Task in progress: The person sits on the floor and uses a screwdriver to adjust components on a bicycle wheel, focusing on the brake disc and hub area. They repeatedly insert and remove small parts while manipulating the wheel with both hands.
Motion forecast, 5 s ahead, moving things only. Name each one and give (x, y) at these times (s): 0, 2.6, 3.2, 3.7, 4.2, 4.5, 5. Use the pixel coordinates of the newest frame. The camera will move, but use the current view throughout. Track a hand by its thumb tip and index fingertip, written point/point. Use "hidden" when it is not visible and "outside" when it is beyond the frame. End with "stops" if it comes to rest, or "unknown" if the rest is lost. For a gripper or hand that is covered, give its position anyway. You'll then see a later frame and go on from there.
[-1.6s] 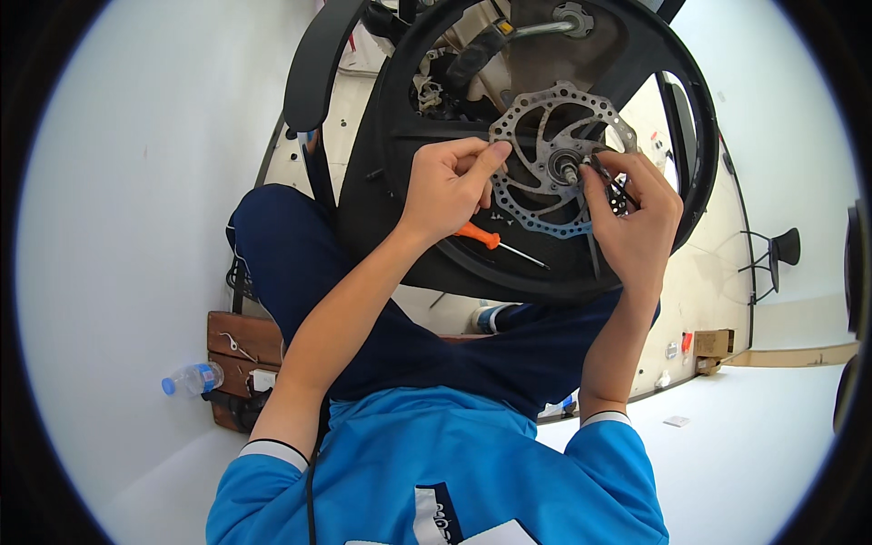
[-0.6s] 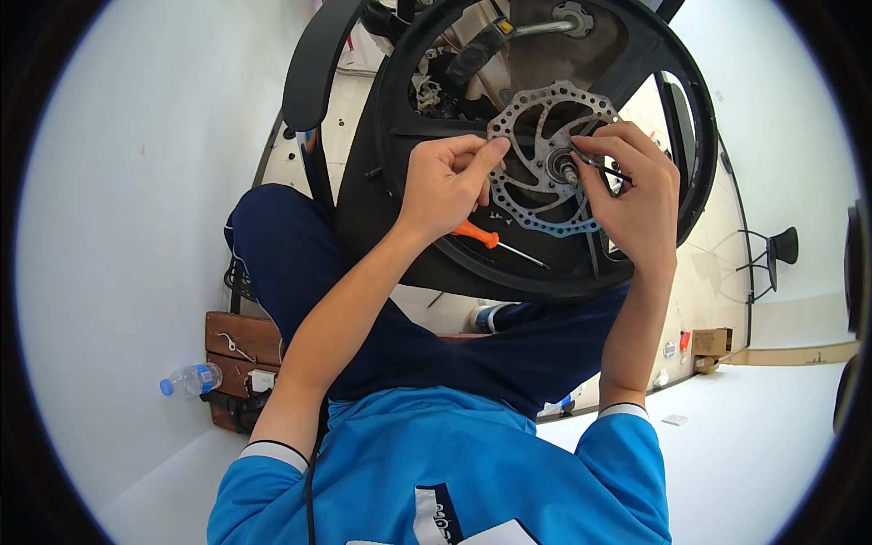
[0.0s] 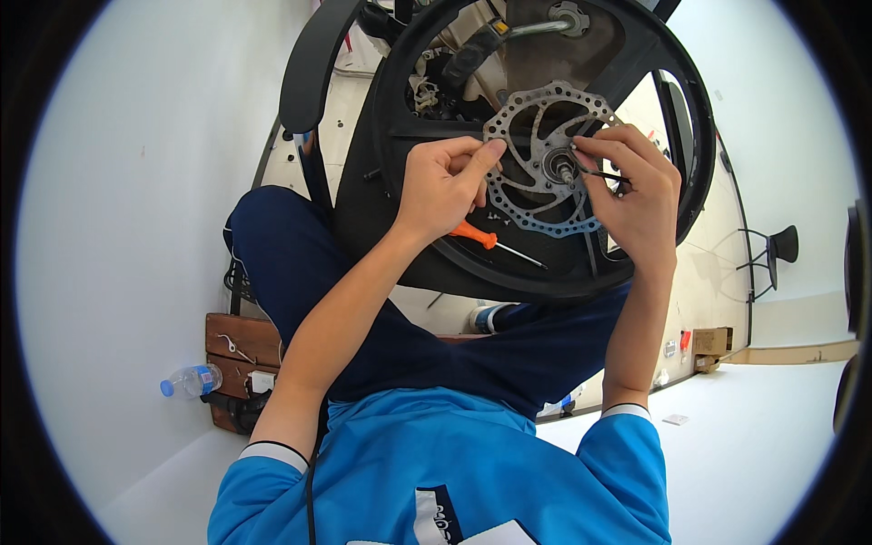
black L-shaped hex key: (609, 176) (602, 179) (597, 177) (599, 174) (603, 177) (601, 181) (669, 208)
right hand: (584, 159)/(585, 143) (574, 153)/(582, 145) (592, 163)/(575, 143) (573, 149)/(588, 152) (582, 157)/(580, 142) (580, 154)/(580, 141) (716, 178)/(642, 168)

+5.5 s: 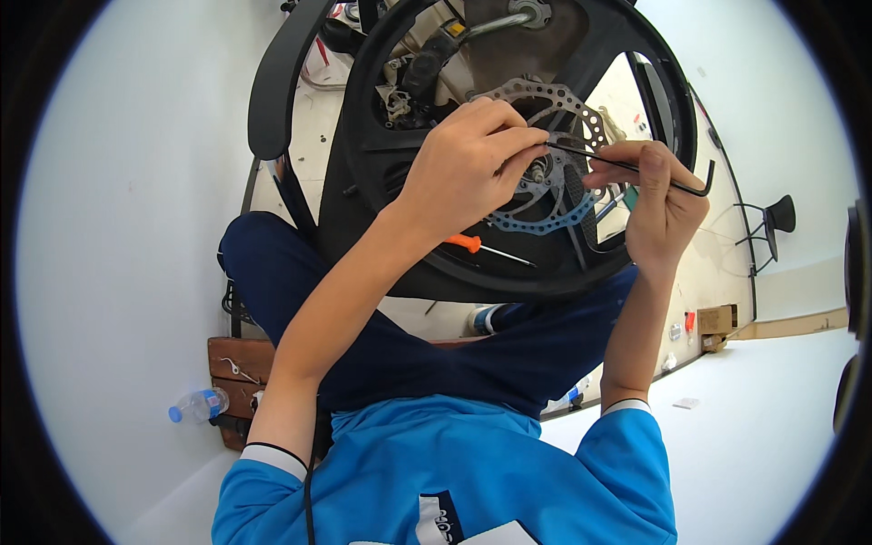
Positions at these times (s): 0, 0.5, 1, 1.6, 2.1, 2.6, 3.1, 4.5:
black L-shaped hex key: (629, 166) (607, 177) (587, 190) (591, 201) (607, 213) (591, 212) (597, 208) (595, 196)
left hand: (536, 151)/(545, 136) (543, 159)/(553, 140) (535, 156)/(553, 144) (559, 169)/(572, 149) (549, 192)/(587, 158) (550, 175)/(570, 157) (541, 174)/(569, 158) (540, 165)/(576, 154)
right hand: (643, 144)/(609, 149) (556, 158)/(559, 154) (620, 191)/(631, 178) (564, 168)/(573, 186) (591, 211)/(596, 181) (579, 198)/(602, 190) (581, 192)/(583, 166) (576, 213)/(624, 210)

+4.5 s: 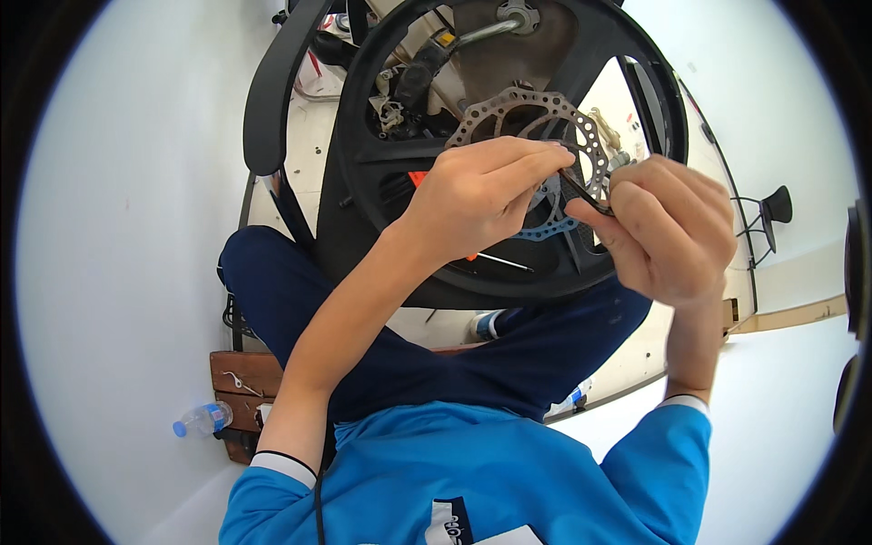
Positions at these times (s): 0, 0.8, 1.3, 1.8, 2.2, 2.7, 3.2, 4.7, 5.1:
black L-shaped hex key: (589, 196) (570, 181) (556, 171) (564, 181) (570, 189) (576, 197) (553, 207) (598, 150) (577, 189)
left hand: (533, 168)/(568, 155) (535, 181)/(565, 162) (510, 151)/(532, 129) (476, 139)/(476, 106) (537, 186)/(562, 166) (546, 182)/(562, 169) (528, 177)/(538, 160) (534, 160)/(543, 149) (527, 158)/(537, 142)
right hand: (570, 214)/(618, 209) (594, 279)/(562, 218) (519, 239)/(571, 218) (590, 192)/(602, 215) (582, 229)/(590, 231) (591, 230)/(597, 222) (551, 222)/(555, 214) (648, 160)/(649, 151) (599, 235)/(604, 227)

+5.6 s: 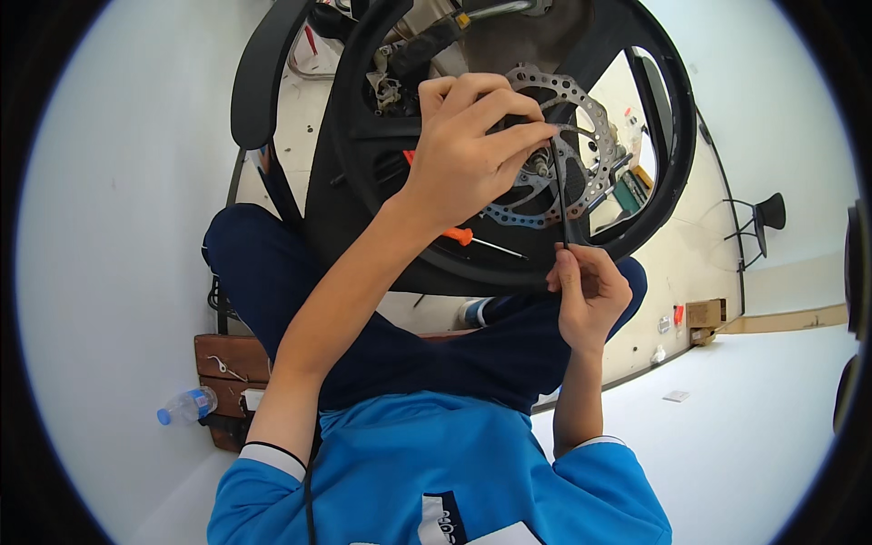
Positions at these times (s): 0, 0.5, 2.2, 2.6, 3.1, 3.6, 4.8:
black L-shaped hex key: (560, 193) (606, 126) (595, 107) (567, 89) (561, 83) (587, 92) (567, 82)
right hand: (562, 253)/(561, 247) (668, 133)/(662, 121) (656, 91)/(650, 80) (595, 49)/(597, 47) (567, 67)/(571, 59) (614, 54)/(625, 58) (581, 40)/(586, 41)

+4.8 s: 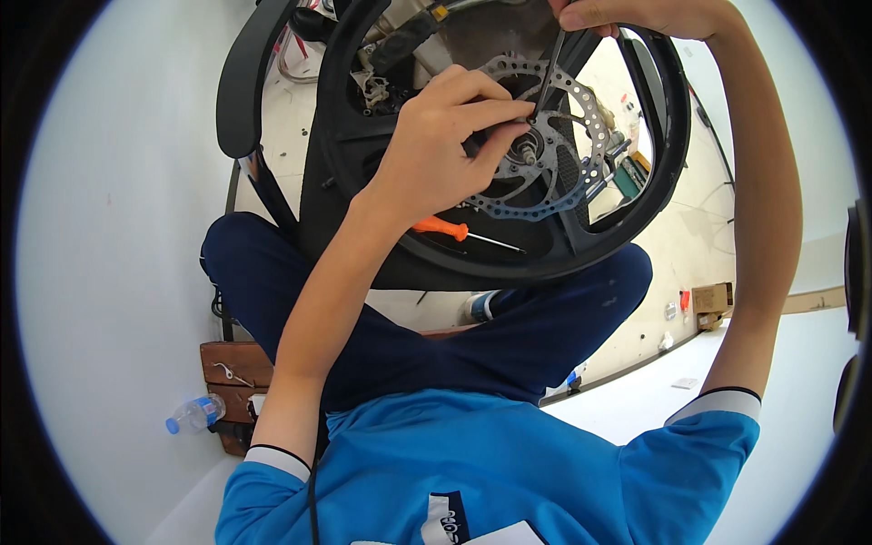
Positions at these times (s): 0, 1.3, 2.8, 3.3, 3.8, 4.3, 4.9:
black L-shaped hex key: (549, 71) (581, 90) (585, 97) (562, 88) (586, 127) (543, 183) (585, 100)
right hand: (559, 26)/(567, 27) (615, 66)/(612, 59) (633, 75)/(624, 72) (585, 60)/(585, 57) (616, 128)/(632, 154) (534, 245)/(528, 265) (636, 74)/(633, 77)

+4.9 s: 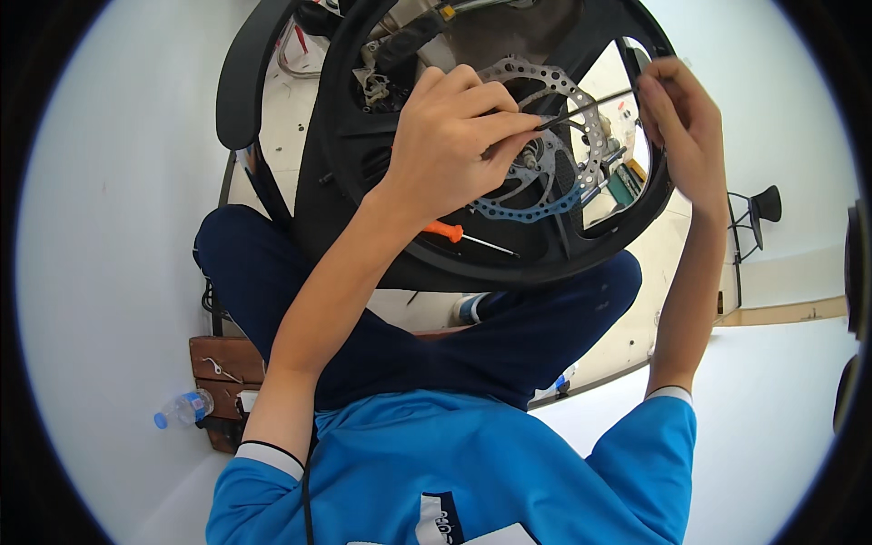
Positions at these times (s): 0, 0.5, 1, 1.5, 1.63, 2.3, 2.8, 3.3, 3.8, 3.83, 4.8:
black L-shaped hex key: (590, 106) (555, 83) (563, 178) (598, 135) (587, 105) (544, 79) (508, 81) (598, 130) (567, 184) (575, 186) (557, 74)
right hand: (642, 83)/(639, 86) (553, 4)/(564, 19) (576, 223)/(578, 232) (651, 155)/(656, 149) (647, 91)/(647, 81) outside (452, 23)/(444, 15) (652, 133)/(646, 138) (582, 235)/(582, 238) (597, 233)/(597, 235) (574, 9)/(573, 27)

